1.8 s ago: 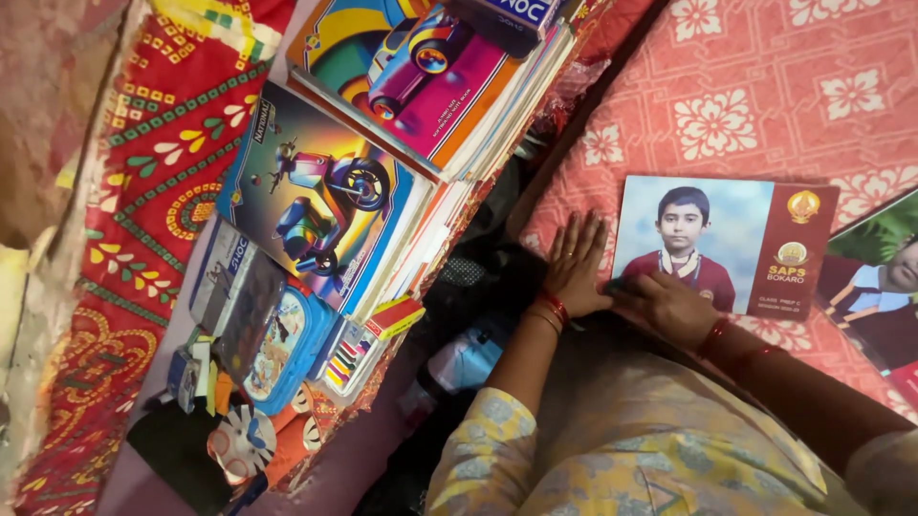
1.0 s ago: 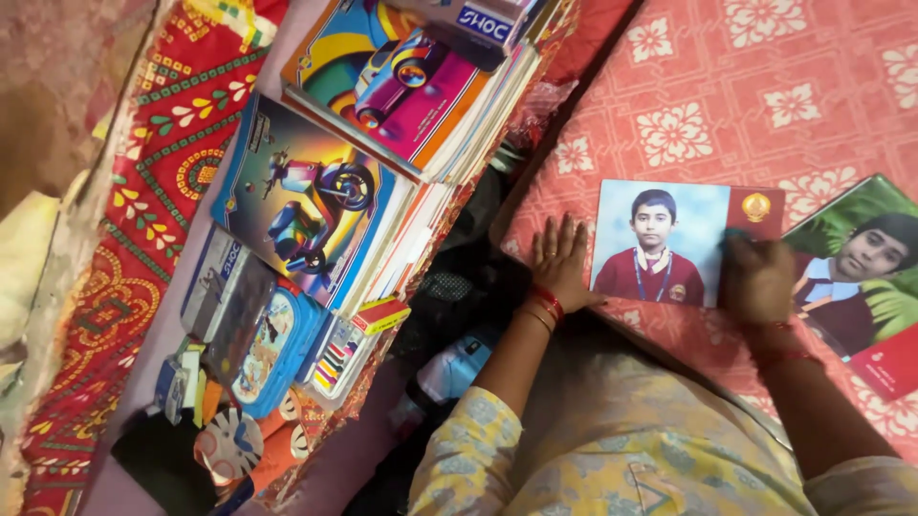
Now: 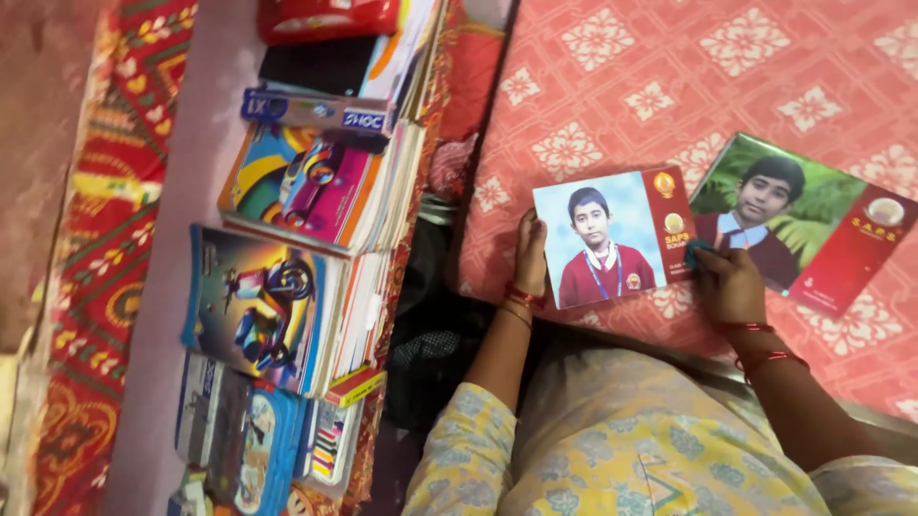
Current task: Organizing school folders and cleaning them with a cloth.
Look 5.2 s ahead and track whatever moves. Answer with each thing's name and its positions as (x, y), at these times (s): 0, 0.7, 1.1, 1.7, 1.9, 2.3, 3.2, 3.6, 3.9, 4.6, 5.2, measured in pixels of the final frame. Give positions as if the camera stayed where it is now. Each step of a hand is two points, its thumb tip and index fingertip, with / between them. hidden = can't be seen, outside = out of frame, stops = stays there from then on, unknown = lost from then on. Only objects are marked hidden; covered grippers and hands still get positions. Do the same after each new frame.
teal cleaning cloth: (697, 254) (912, 244) (883, 249) outside outside (905, 53) outside (805, 118) outside outside outside
maroon folder with cloudy blue portrait: (617, 236) (783, 204) outside outside outside outside outside outside outside outside (902, 110)
left hand: (541, 222)/(545, 208) (647, 204)/(667, 190) (742, 167)/(736, 198) (750, 86)/(740, 122) (744, 74)/(740, 107) (738, 52)/(716, 92) (751, 70)/(731, 112) (733, 65)/(763, 83) (711, 86)/(742, 99) (720, 107)/(703, 141) (710, 108)/(715, 131)
right hand: (701, 269)/(696, 251) (901, 261)/(915, 242) (897, 271)/(891, 241) outside outside (900, 87)/(906, 44) outside (833, 155)/(828, 96) outside outside outside

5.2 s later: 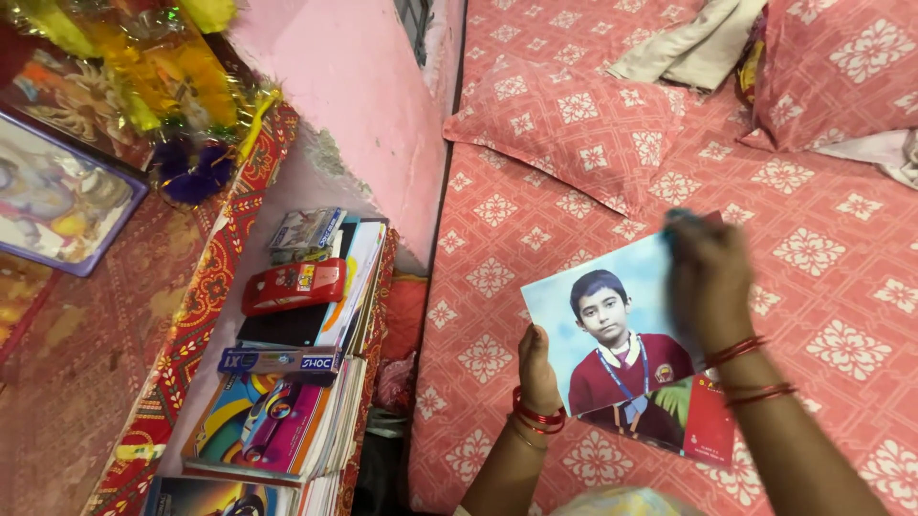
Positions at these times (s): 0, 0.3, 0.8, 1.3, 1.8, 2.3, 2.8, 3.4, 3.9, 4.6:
teal cleaning cloth: (678, 226) (566, 322) (568, 341) (732, 275) (653, 305) (671, 290) (575, 307) (624, 259) (558, 360) (609, 322)
maroon folder with cloudy blue portrait: (638, 314) (621, 297) (605, 264) (597, 278) (615, 289) (622, 300) (649, 308) (643, 312) (615, 277) (606, 264)
left hand: (535, 329)/(548, 341) (510, 321)/(533, 323) (499, 309)/(525, 281) (482, 312)/(503, 296) (545, 308)/(527, 280) (542, 318)/(565, 312) (550, 321)/(582, 312) (544, 324)/(588, 311) (506, 307)/(545, 294) (495, 304)/(530, 282)
right hand: (677, 243)/(672, 225) (583, 346)/(564, 320) (591, 351)/(569, 327) (742, 252)/(732, 243) (662, 336)/(658, 314) (677, 307)/(678, 300) (591, 306)/(581, 286) (628, 275)/(627, 251) (583, 360)/(568, 338) (632, 330)/(628, 321)

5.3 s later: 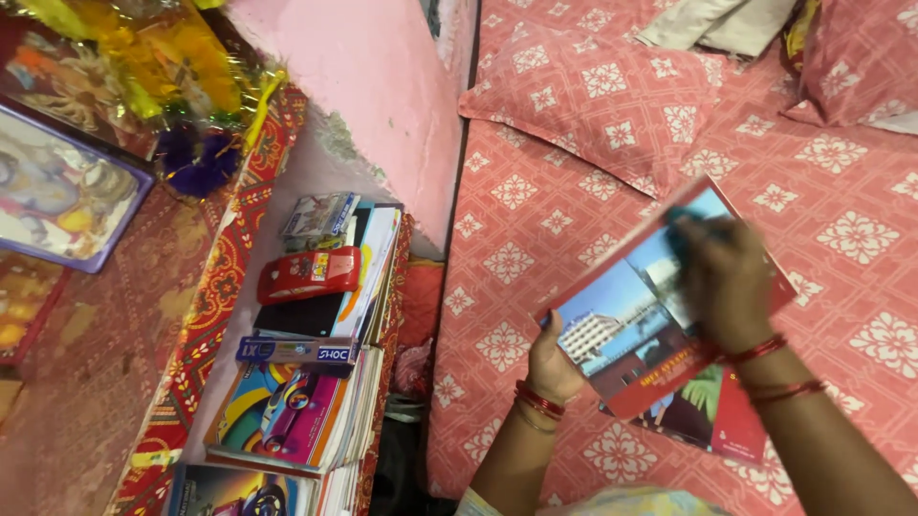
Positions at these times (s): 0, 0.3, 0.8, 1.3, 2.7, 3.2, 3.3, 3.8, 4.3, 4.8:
teal cleaning cloth: (681, 226) (559, 298) (615, 309) (700, 292) (669, 247) (742, 230) (762, 241) (662, 311) (778, 399) (764, 410)
maroon folder with cloudy blue portrait: (667, 297) (639, 273) (594, 272) (617, 281) (644, 320) (642, 316) (631, 307) (620, 293) (547, 351) (534, 375)
left hand: (548, 308)/(595, 298) (539, 302)/(575, 291) (506, 298)/(540, 281) (506, 300)/(513, 281) (550, 332)/(570, 322) (541, 326)/(558, 311) (531, 319)/(553, 307) (513, 309)/(541, 291) (483, 323)/(504, 323) (517, 340)/(498, 330)
right hand: (672, 257)/(670, 231) (566, 309)/(562, 297) (630, 324)/(626, 296) (674, 299)/(676, 292) (663, 273)/(656, 250) (742, 255)/(740, 218) (759, 263)/(762, 235) (666, 319)/(656, 311) (785, 379)/(779, 373) (771, 391)/(771, 387)

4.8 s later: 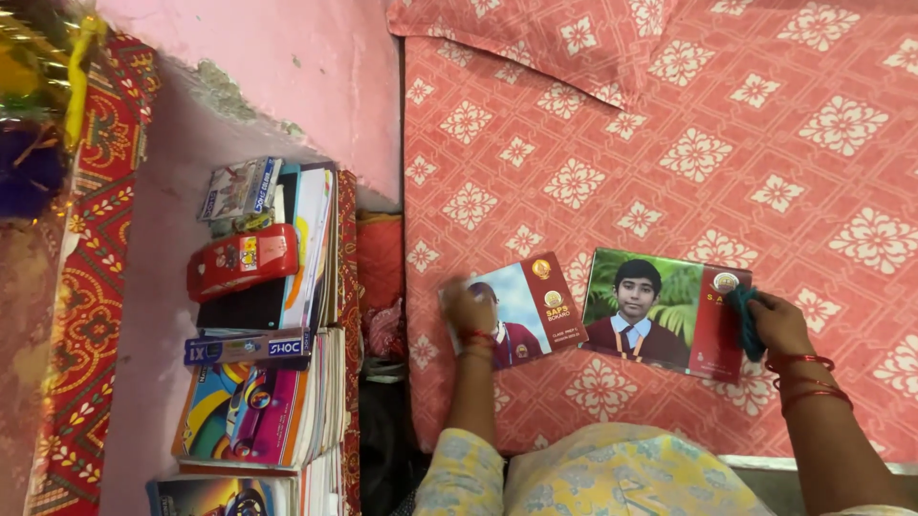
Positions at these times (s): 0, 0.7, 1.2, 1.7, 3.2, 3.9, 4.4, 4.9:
teal cleaning cloth: (744, 318) (759, 318) (776, 314) (783, 320) hidden (916, 336) (774, 337) (743, 299)
red folder with green foliage portrait: (666, 314) (685, 307) (701, 301) (707, 307) hidden (856, 273) stops
maroon folder with turquoise portrait: hidden hidden hidden hidden (719, 299) (701, 306) (702, 302) (687, 295)
left hand: (488, 286)/(467, 278) (605, 281)/(599, 262) (603, 276)/(606, 259) (608, 285)/(608, 261) (879, 297)/(874, 276) (620, 275)/(612, 276) (619, 272)/(635, 267) (593, 287)/(611, 276)
right hand: (752, 300)/(752, 294) (765, 297)/(765, 289) (791, 298)/(787, 291) (799, 303)/(798, 295) unknown

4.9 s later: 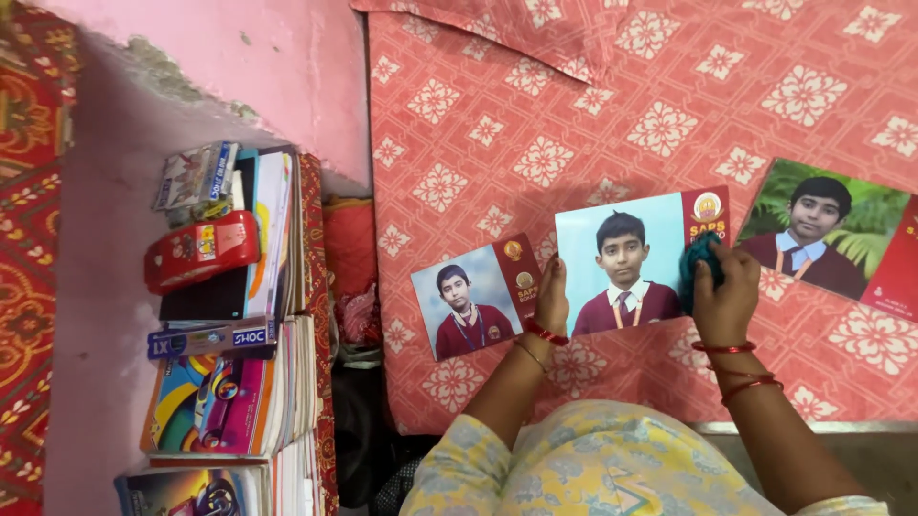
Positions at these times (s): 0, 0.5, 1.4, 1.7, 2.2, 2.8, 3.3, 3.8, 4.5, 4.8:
teal cleaning cloth: (699, 265) (632, 202) (467, 257) (509, 257) (474, 299) (520, 243) (443, 218) (432, 254) (431, 284) (551, 209)
maroon folder with turquoise portrait: (644, 262) (598, 196) (551, 185) (514, 182) (495, 176) (494, 203) (524, 221) (527, 215) (494, 175) (501, 185)
left hand: (556, 259)/(575, 248) (473, 243)/(499, 219) (422, 242)/(456, 216) (389, 252)/(416, 215) (382, 258)/(418, 218) (387, 270)/(412, 226) (408, 248)/(433, 219) (416, 255)/(441, 223) (395, 252)/(404, 231) (400, 258)/(414, 231)
right hand: (697, 263)/(711, 245) (628, 204)/(614, 197) (491, 286)/(461, 255) (539, 284)/(509, 263) (503, 319)/(466, 302) (520, 259)/(521, 262) (460, 253)/(428, 221) (455, 277)/(421, 252) (449, 300)/(421, 285) (546, 224)/(530, 210)

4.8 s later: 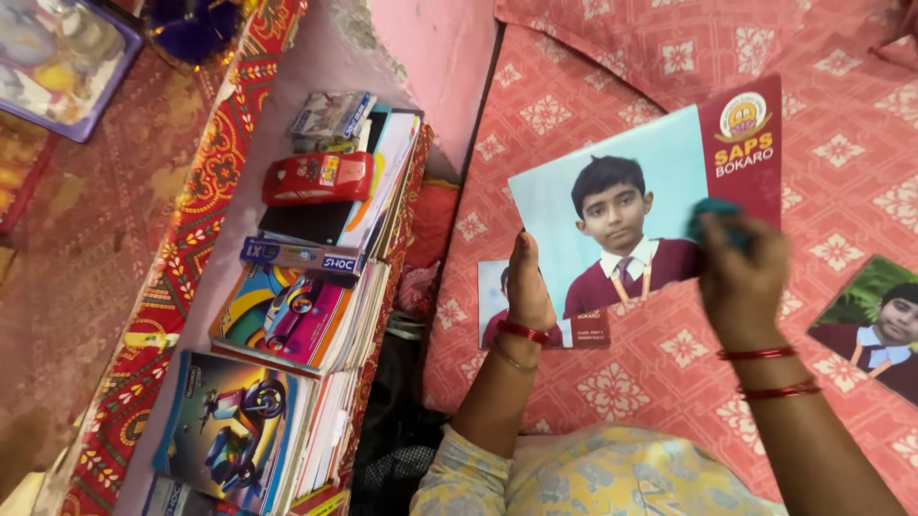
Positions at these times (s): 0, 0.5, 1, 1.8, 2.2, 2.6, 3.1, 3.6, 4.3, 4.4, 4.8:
teal cleaning cloth: (714, 222) (678, 266) (861, 274) (757, 254) (644, 296) (609, 311) (753, 244) (706, 356) (688, 349) (684, 347) (628, 353)
maroon folder with turquoise portrait: (651, 198) (659, 193) (660, 226) (678, 228) (683, 231) (691, 236) (691, 270) (674, 333) (681, 328) stops
left hand: (523, 240)/(534, 224) (516, 238)/(532, 216) (519, 243)/(532, 225) (536, 246)/(553, 222) (538, 245)/(561, 222) (541, 244)/(575, 225) (567, 255)/(586, 245) (597, 301)/(601, 299) (600, 323)/(599, 306) (598, 345)/(598, 326) (595, 363)/(596, 340)
right hand: (702, 235)/(693, 218) (679, 293)/(670, 275) (864, 269)/(911, 231) (727, 279)/(741, 246) (657, 328)/(628, 296) (627, 345)/(598, 310) (736, 260)/(732, 262) (710, 373)/(699, 349) (691, 366)/(680, 345) (684, 364)/(674, 342) (635, 375)/(621, 352)

